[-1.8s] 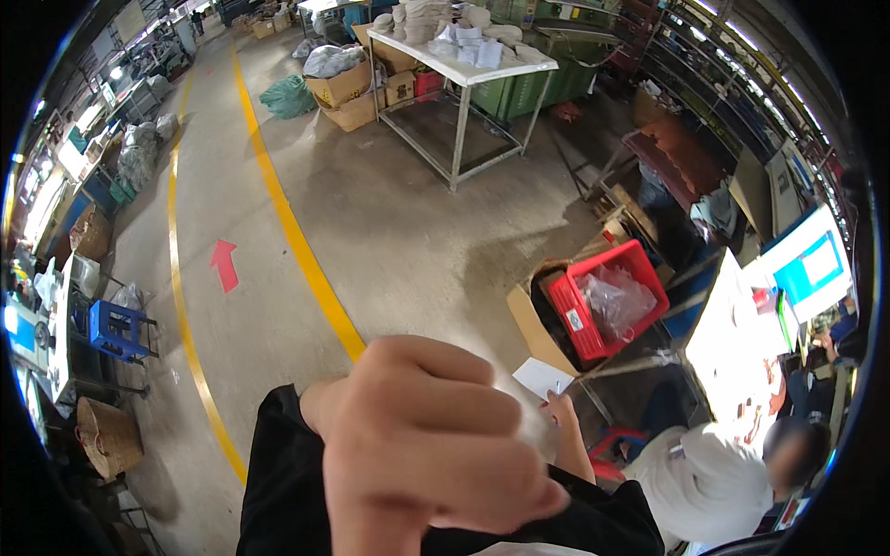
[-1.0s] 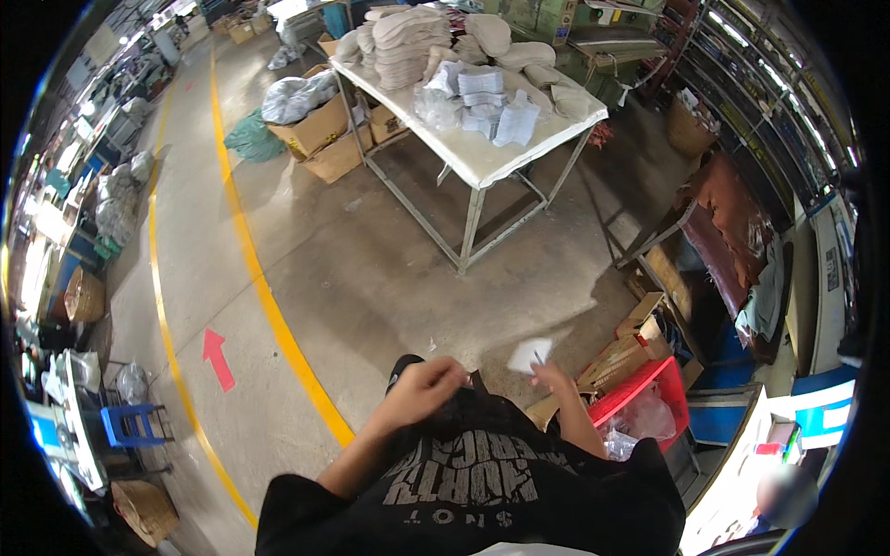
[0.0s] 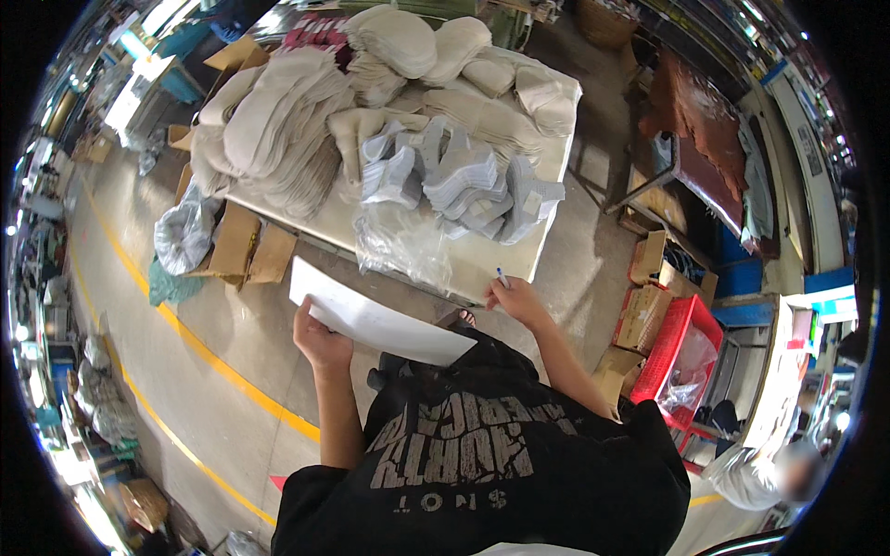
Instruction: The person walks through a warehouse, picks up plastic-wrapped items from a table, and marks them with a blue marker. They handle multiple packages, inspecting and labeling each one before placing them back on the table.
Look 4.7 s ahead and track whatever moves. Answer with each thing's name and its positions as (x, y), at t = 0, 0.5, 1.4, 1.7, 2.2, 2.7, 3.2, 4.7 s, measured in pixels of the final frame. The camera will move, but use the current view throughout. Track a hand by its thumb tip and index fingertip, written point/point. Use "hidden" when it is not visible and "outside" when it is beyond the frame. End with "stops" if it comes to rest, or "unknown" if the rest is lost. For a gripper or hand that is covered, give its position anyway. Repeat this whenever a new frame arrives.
white paper sheet: (378, 320) (377, 265) (381, 265) (377, 269) (305, 315) (233, 381) (193, 422) (101, 327)
blue-capped pen: (503, 279) (508, 258) (572, 157) (487, 187) (415, 302) (350, 385) (223, 320) hidden
stack of pale blue-grey cut pieces: (460, 175) (460, 175) (537, 105) (484, 180) (487, 180) (487, 180) (487, 180) hidden
left hand: (303, 301)/(316, 288) (321, 232)/(325, 231) (341, 233)/(343, 243) (340, 233)/(340, 242) (273, 322)/(276, 334) (264, 418)/(269, 426) (197, 429)/(203, 431) (101, 331)/(105, 331)
right hand: (492, 281)/(489, 295) (492, 254)/(492, 255) (532, 137)/(560, 112) (478, 193)/(500, 165) (413, 302)/(418, 287) (351, 391)/(356, 393) (221, 329)/(228, 331) (143, 266)/(143, 266)

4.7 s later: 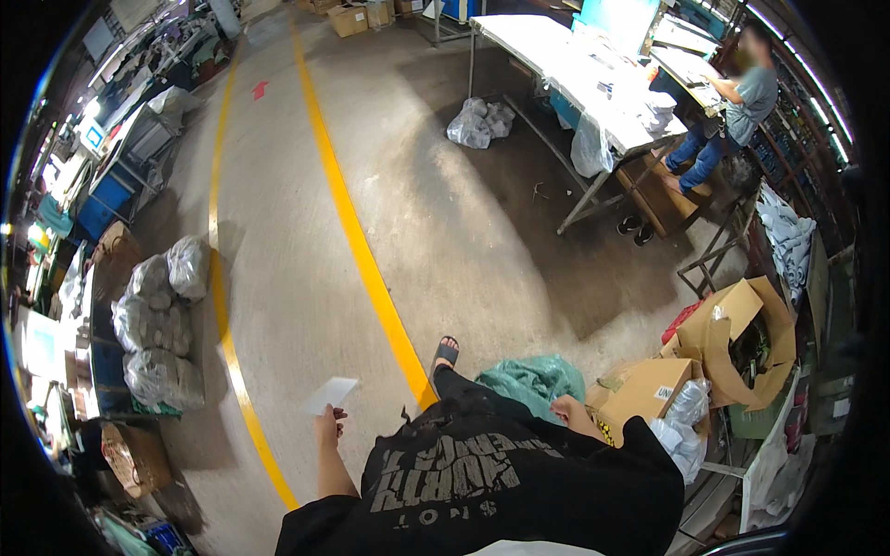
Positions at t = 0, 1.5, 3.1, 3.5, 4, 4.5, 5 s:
white paper sheet: (331, 396) (360, 124) outside outside outside outside outside
blue-capped pen: hidden (474, 85) outside outside outside outside hidden
left hand: (330, 407)/(342, 414) (360, 113)/(364, 123) outside outside stops
right hand: (547, 406)/(551, 411) (470, 86)/(472, 91) outside outside outside outside outside

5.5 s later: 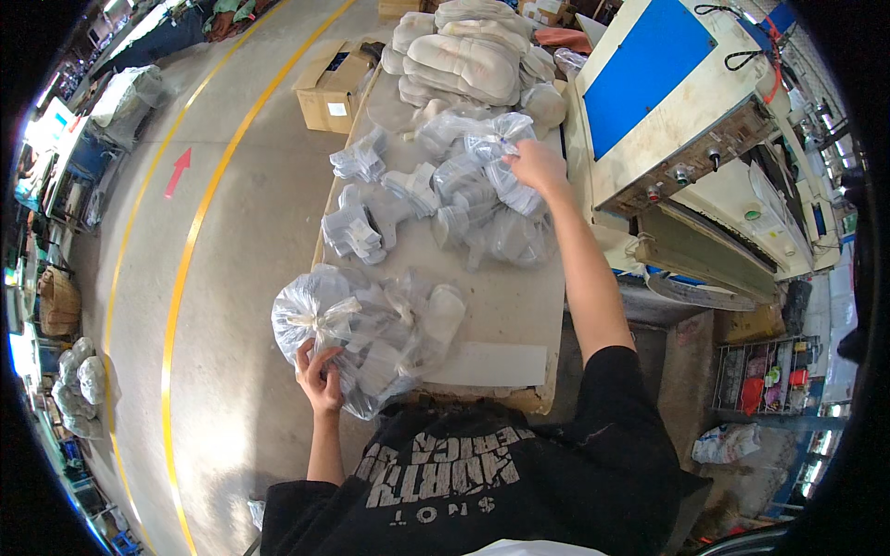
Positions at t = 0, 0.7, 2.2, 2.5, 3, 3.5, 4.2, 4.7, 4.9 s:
blue-capped pen: hidden hidden hidden hidden (531, 285) (527, 292) (525, 303) (485, 347) (483, 348)
small clear bag of grey pieces with brown tag: (510, 164) (519, 270) (517, 290) (513, 299) (496, 313) (495, 316) (499, 292) (498, 301) (497, 301)
right hand: (504, 160)/(520, 159) (544, 283)/(550, 279) (531, 265)/(542, 280) (534, 280)/(540, 283) (515, 310)/(524, 276) (519, 328)/(529, 284) (516, 319)/(530, 286) (487, 355)/(498, 312) (485, 358)/(496, 316)

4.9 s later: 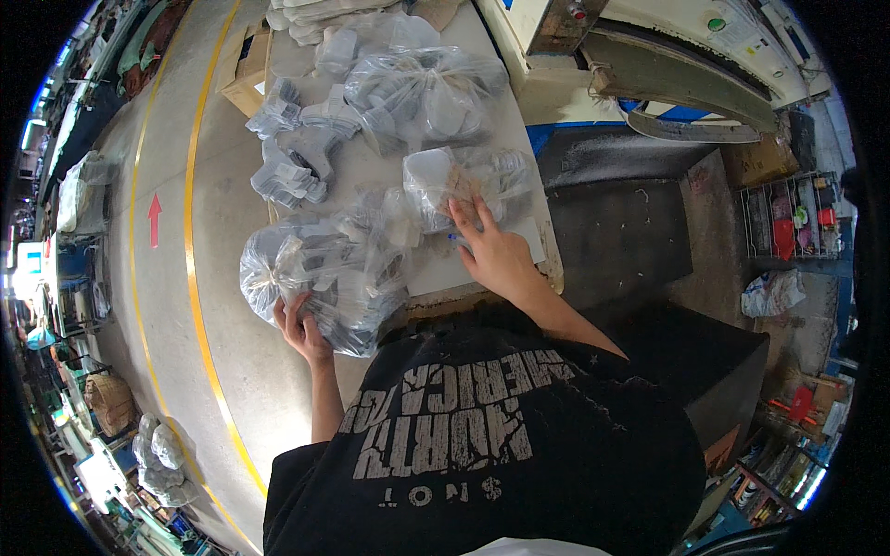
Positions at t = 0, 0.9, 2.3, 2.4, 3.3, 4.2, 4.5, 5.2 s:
blue-capped pen: (458, 240) (468, 160) (481, 153) (481, 154) (469, 173) (490, 149) (439, 224) (435, 244)
right hand: (465, 251)/(456, 200) (462, 177)/(458, 150) (474, 176)/(474, 169) (475, 174)/(475, 167) (463, 195)/(469, 164) (475, 154)/(490, 148) (450, 227)/(450, 207) (445, 251)/(449, 206)

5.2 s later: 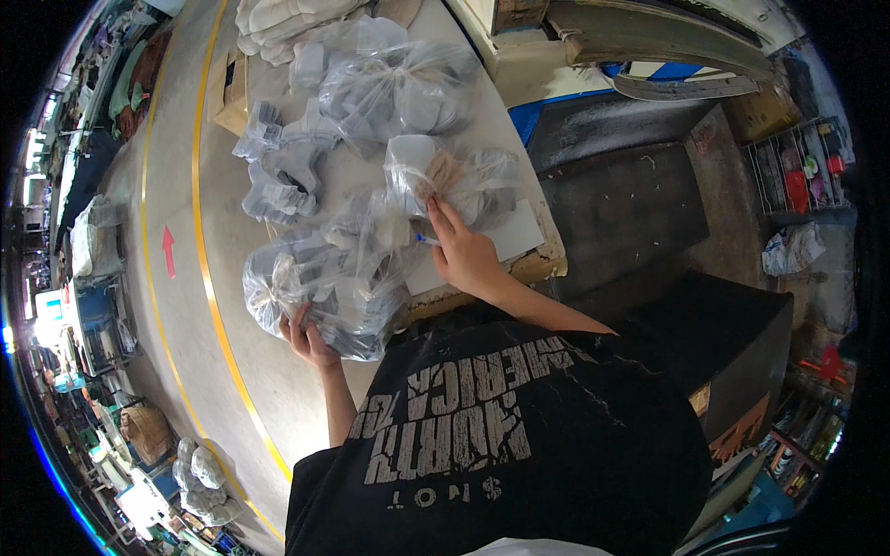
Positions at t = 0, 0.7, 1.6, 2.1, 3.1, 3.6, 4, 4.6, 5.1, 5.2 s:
blue-capped pen: (427, 240) (437, 241) (437, 240) (437, 241) (456, 171) (456, 161) (443, 196) (463, 152) (463, 146) (469, 141)
right hand: (438, 246)/(435, 201) (449, 249)/(441, 205) (452, 248)/(442, 201) (451, 246)/(443, 202) (449, 174)/(454, 164) (452, 164)/(455, 155) (443, 198)/(445, 189) (462, 167)/(461, 147) (457, 175)/(458, 155) (459, 167)/(462, 157)

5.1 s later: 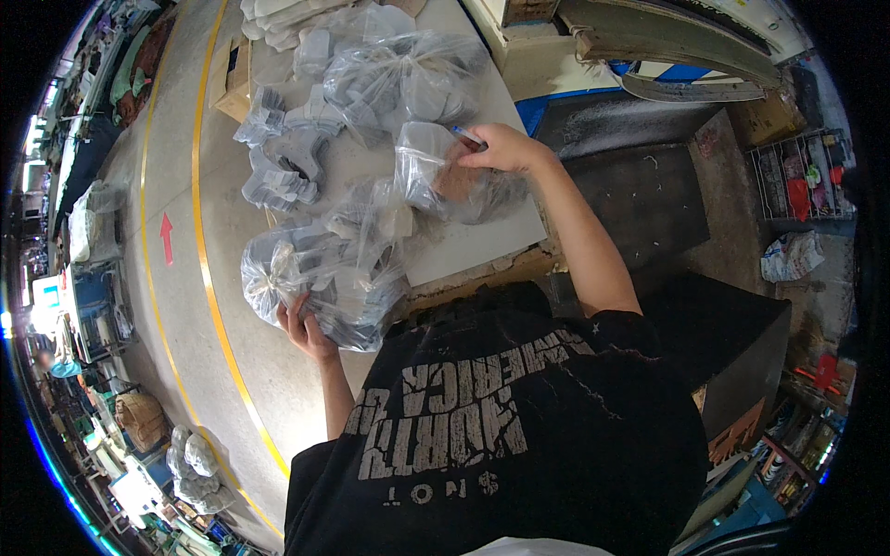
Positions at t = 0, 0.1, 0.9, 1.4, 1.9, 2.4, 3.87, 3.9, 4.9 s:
blue-capped pen: (469, 138) (475, 133) (486, 125) (506, 123) (512, 125) (509, 129) (513, 143) (513, 143) (527, 130)
small clear bag of grey pieces with brown tag: (446, 171) (447, 173) (448, 173) (457, 169) (459, 168) (458, 167) (456, 172) (456, 172) (472, 164)
right hand: (462, 167)/(463, 147) (464, 158)/(468, 149) (471, 150)/(474, 149) (485, 141)/(488, 141) (492, 140)/(495, 142) (489, 146)/(492, 145) (489, 155)/(491, 151) (490, 154)/(491, 152) (495, 144)/(494, 144)

